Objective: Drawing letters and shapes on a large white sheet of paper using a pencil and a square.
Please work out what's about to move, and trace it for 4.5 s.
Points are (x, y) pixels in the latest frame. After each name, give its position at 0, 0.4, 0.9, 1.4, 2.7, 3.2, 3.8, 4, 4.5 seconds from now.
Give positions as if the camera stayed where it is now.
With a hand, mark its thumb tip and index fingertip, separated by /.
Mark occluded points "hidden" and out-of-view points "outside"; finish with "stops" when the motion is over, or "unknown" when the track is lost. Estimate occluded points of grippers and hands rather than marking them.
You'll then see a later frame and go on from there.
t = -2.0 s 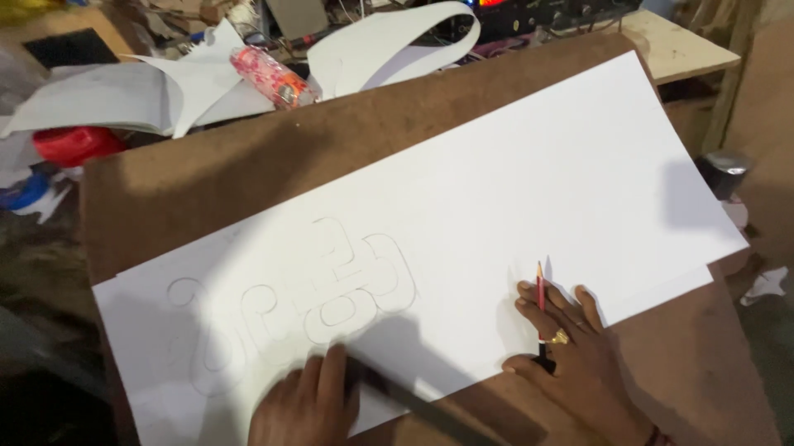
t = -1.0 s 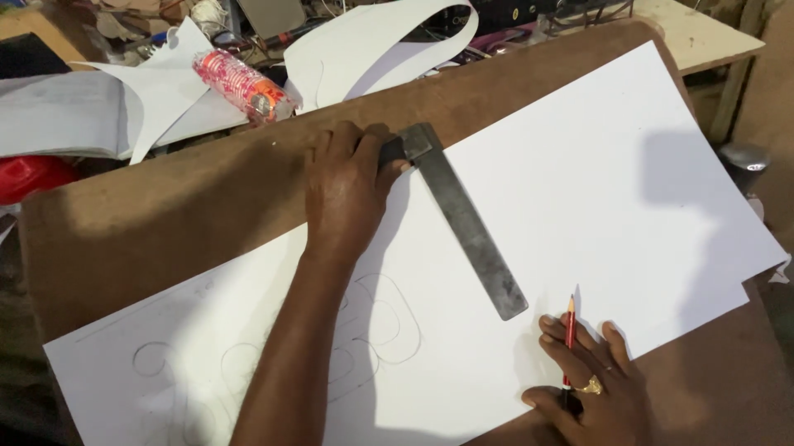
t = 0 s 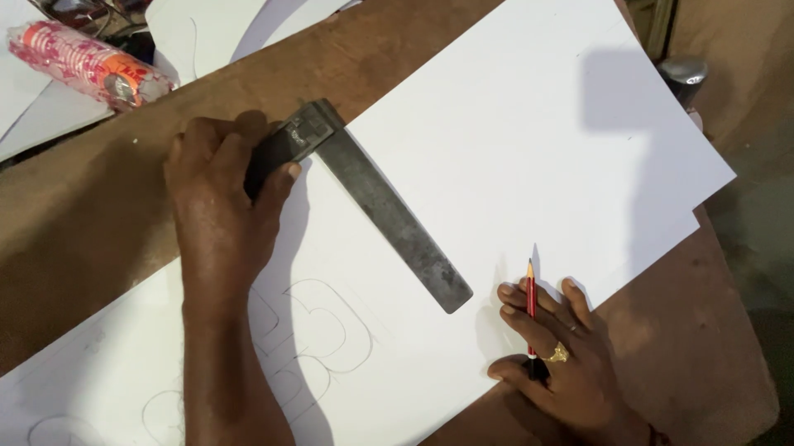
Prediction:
dark metal try square: (365, 190) (367, 190) (363, 191) (363, 191) (359, 192) (353, 192) (361, 191) (365, 191) (354, 205)
red and black pencil: (531, 312) (535, 316) (537, 319) (538, 321) (498, 221) (427, 192) (422, 216) (505, 312) (496, 271)
left hand: (298, 175)/(266, 131) (298, 174)/(267, 134) (296, 178)/(262, 140) (298, 174)/(262, 137) (286, 177)/(253, 125) (288, 175)/(251, 128) (290, 177)/(255, 131) (295, 176)/(257, 131) (281, 184)/(247, 144)
right hand: (491, 367)/(507, 316) (492, 372)/(513, 318) (492, 374)/(514, 323) (493, 374)/(515, 325) (493, 238)/(477, 200) (427, 204)/(413, 179) (423, 240)/(406, 202) (511, 324)/(488, 285) (489, 307)/(484, 267)

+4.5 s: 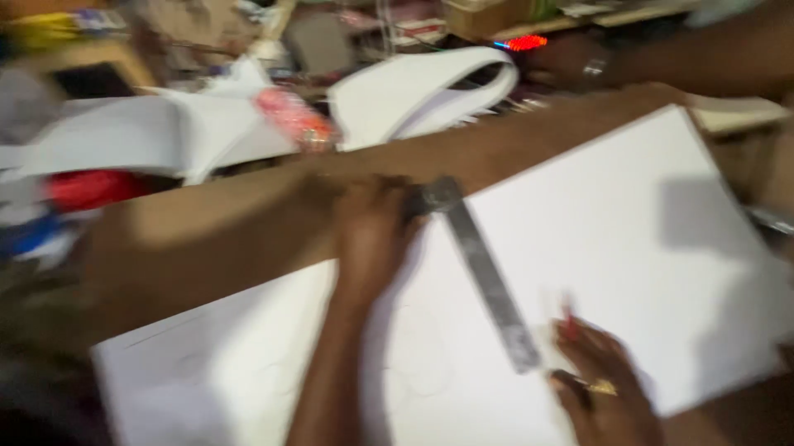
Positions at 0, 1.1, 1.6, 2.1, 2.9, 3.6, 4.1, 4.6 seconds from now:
red and black pencil: (572, 341) (601, 346) (599, 354) (637, 388) outside outside (578, 310) (544, 304)
large white drawing paper with sketched letters: (447, 341) (447, 341) (463, 342) (471, 342) (476, 351) (473, 345) (459, 344) (464, 347)
right hand: (560, 374)/(561, 334) (569, 386)/(581, 334) (568, 398)/(580, 338) (607, 430)/(622, 381) (789, 347)/(767, 331) (770, 267)/(786, 266) (588, 313)/(567, 292) (543, 307)/(531, 293)

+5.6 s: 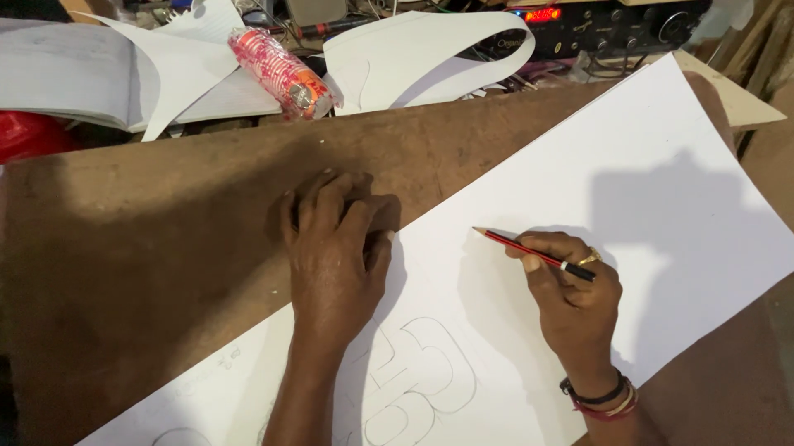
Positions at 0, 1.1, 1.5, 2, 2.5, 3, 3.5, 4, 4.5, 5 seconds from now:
red and black pencil: (533, 253) (529, 256) (534, 253) (541, 250) (527, 258) (536, 253) (543, 252) (552, 260) (556, 268) (560, 276)
right hand: (529, 256)/(524, 245) (523, 259)/(520, 248) (531, 254)/(527, 243) (537, 252)/(534, 241) (525, 260)/(520, 247) (532, 257)/(527, 242) (541, 255)/(537, 243) (548, 261)/(545, 249) (552, 270)/(550, 255) (558, 281)/(555, 266)

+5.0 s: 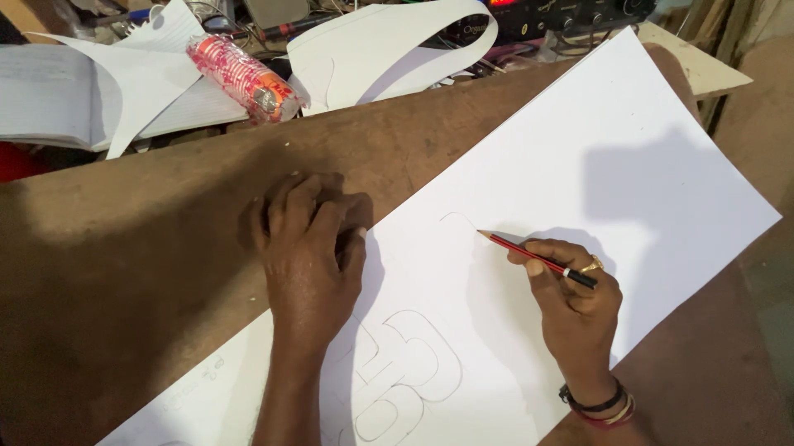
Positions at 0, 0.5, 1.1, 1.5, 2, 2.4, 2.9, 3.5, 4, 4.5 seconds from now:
red and black pencil: (536, 256) (543, 267) (549, 276) (551, 280) (551, 285) (550, 288) (542, 296) (506, 244) stops
right hand: (534, 262)/(530, 248) (541, 270)/(536, 256) (545, 278)/(542, 266) (547, 282)/(543, 270) (550, 288)/(545, 274) (548, 291)/(544, 278) (539, 300)/(533, 286) (502, 246)/(496, 234) stops

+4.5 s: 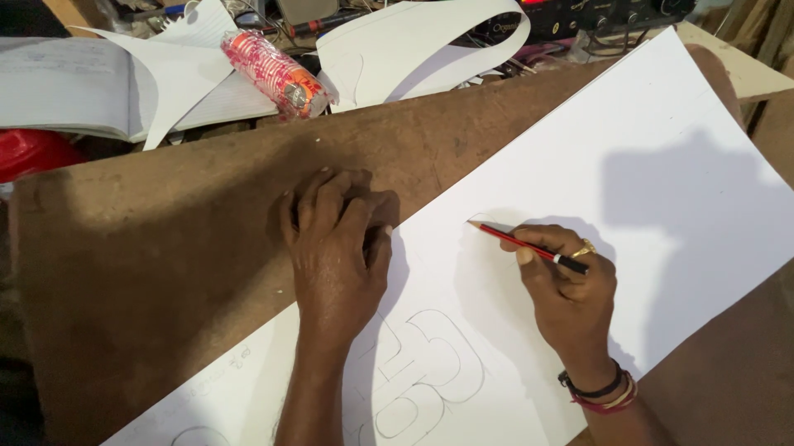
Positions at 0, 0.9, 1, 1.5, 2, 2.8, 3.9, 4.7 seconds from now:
red and black pencil: (527, 245) (524, 250) (524, 250) (536, 243) (547, 243) (529, 251) (522, 253) (534, 252)
right hand: (522, 251)/(517, 237) (522, 253)/(519, 241) (518, 254)/(514, 241) (532, 245)/(527, 234) (541, 245)/(539, 233) (526, 255)/(521, 241) (518, 258)/(513, 244) (530, 255)/(526, 243)

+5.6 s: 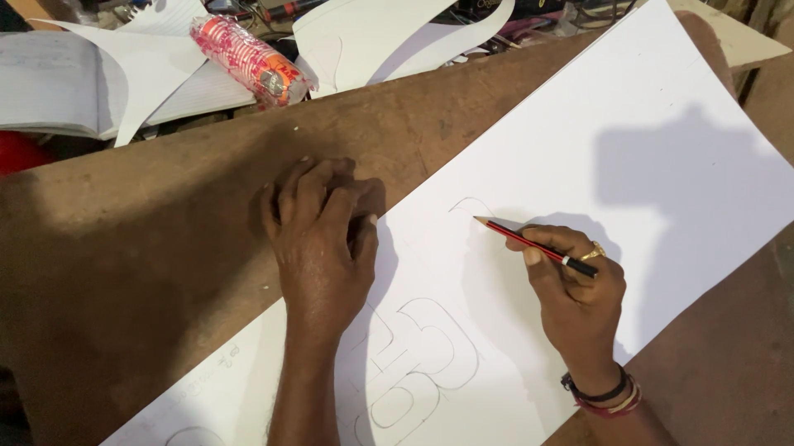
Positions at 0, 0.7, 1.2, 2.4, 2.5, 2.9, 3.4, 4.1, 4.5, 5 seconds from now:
red and black pencil: (535, 245) (543, 257) (545, 266) (545, 275) (535, 285) (529, 327) (542, 317) (551, 310) (541, 319) (543, 239)
large white drawing paper with sketched letters: (468, 316) (468, 316) (468, 316) (468, 316) (468, 316) (468, 316) (468, 316) (494, 305) (491, 317) (491, 317)
left hand: (366, 225)/(362, 196) (367, 226)/(364, 195) (367, 226)/(363, 199) (368, 227)/(364, 198) (370, 228)/(364, 200) (377, 232)/(368, 206) (200, 361)/(188, 342) (288, 366)/(261, 353) (336, 309)/(327, 285) (343, 293)/(332, 291)
right hand: (532, 248)/(527, 234) (539, 261)/(534, 245) (541, 268)/(536, 253) (542, 276)/(538, 263) (537, 286)/(533, 270) (531, 330)/(525, 311) (541, 327)/(531, 305) (549, 319)/(538, 301) (540, 328)/(531, 309) (545, 247)/(541, 236)

